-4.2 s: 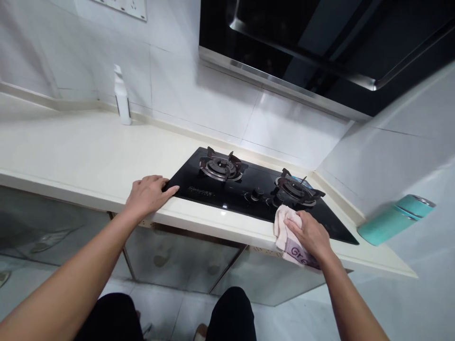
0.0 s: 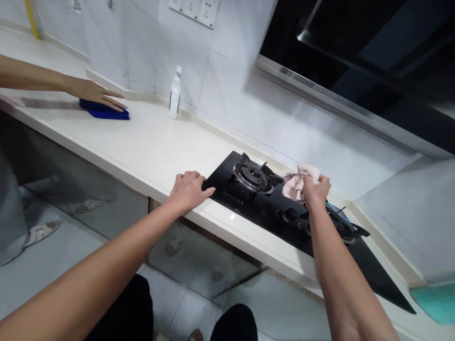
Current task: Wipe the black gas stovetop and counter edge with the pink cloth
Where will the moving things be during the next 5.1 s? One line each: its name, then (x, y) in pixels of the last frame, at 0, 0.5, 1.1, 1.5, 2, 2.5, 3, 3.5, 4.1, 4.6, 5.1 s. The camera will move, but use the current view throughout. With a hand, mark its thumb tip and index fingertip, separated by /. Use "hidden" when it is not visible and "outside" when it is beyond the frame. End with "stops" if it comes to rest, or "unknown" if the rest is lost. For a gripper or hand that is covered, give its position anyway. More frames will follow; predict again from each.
pink cloth with purple lettering: (277, 215) (271, 203) (288, 234) (363, 265) (317, 225) (310, 216) (294, 211) (299, 213) (310, 251) (343, 262) (256, 226)

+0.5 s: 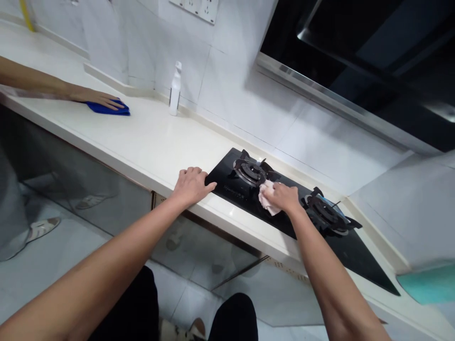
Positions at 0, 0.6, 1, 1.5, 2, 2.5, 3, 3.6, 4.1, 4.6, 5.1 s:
pink cloth with purple lettering: (269, 197) (285, 225) (354, 251) (313, 217) (307, 208) (291, 204) (296, 206) (306, 239) (336, 250) (256, 218) (244, 198)
right hand: (263, 189)/(272, 192) (290, 234)/(291, 229) (354, 247)/(367, 236) (315, 215)/(314, 208) (300, 205)/(303, 210) (293, 207)/(297, 196) (295, 209)/(297, 213) (315, 238)/(327, 251) (341, 240)/(341, 237) (254, 215)/(258, 208) (250, 186)/(253, 181)

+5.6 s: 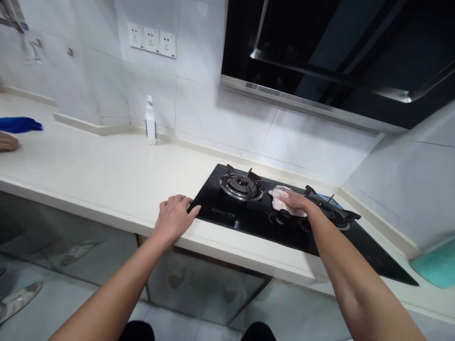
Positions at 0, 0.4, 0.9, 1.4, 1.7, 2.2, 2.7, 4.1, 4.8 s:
pink cloth with purple lettering: (284, 201) (261, 206) (219, 216) (201, 227) (286, 256) (418, 300) (332, 257) (177, 228) (121, 202)
left hand: (198, 206)/(193, 205) (198, 206)/(192, 205) (195, 201)/(194, 201) (190, 196)/(189, 204) (192, 199)/(190, 205) (196, 202)/(190, 201) (198, 201)/(192, 199) (200, 234)/(195, 211) (142, 195)/(134, 189)
right hand: (276, 195)/(280, 192) (255, 208)/(255, 195) (213, 230)/(210, 212) (192, 235)/(199, 227) (287, 253)/(285, 250) (416, 282)/(416, 285) (325, 255)/(331, 257) (246, 227)/(243, 222) (248, 235)/(242, 226)

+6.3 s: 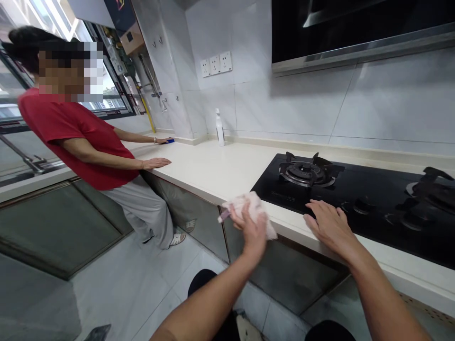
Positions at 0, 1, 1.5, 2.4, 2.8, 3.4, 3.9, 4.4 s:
pink cloth with purple lettering: (249, 214) (219, 196) (298, 234) (229, 203) (305, 235) (290, 227) (319, 240) outside
left hand: (260, 215)/(247, 204) (220, 191)/(215, 179) (309, 256)/(304, 225) (235, 214)/(234, 196) unknown
right hand: (308, 215)/(305, 208) (307, 214)/(303, 206) (312, 212)/(305, 208) (304, 208)/(301, 204) (304, 216)/(294, 208) (265, 225)/(269, 214) (303, 242)/(304, 224) outside

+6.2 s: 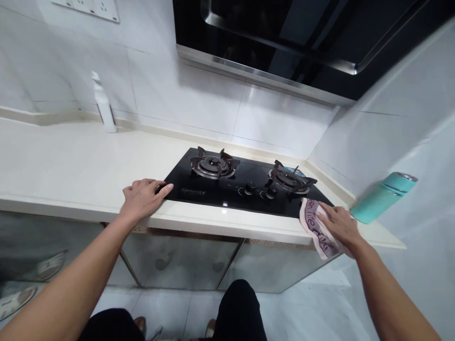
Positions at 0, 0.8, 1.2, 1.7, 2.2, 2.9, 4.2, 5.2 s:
pink cloth with purple lettering: (323, 229) (225, 222) (334, 233) (309, 220) (286, 206) (269, 190) (223, 197) (298, 206)
right hand: (317, 212)/(318, 205) (215, 238)/(211, 217) (341, 231)/(341, 226) (291, 199)/(291, 196) (274, 186)/(275, 182) (269, 197)/(264, 199) (228, 210)/(221, 201) (289, 202)/(287, 197)

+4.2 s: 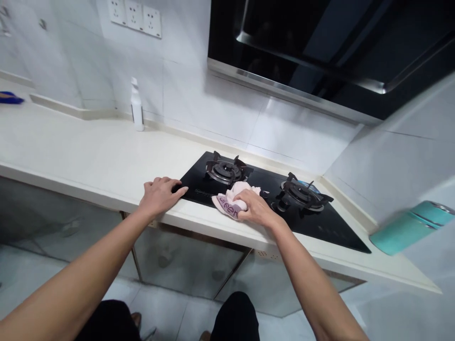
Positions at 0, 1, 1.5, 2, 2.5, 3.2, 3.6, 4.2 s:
pink cloth with purple lettering: (235, 202) (311, 222) (293, 208) (277, 200) (246, 191) (253, 211) (317, 224) (298, 216)
right hand: (239, 216)/(233, 205) (302, 217)/(301, 211) (282, 198)/(281, 198) (269, 195)/(263, 193) (248, 190)/(244, 186) (256, 217)/(254, 206) (314, 217)/(318, 213) (290, 198)/(293, 196)

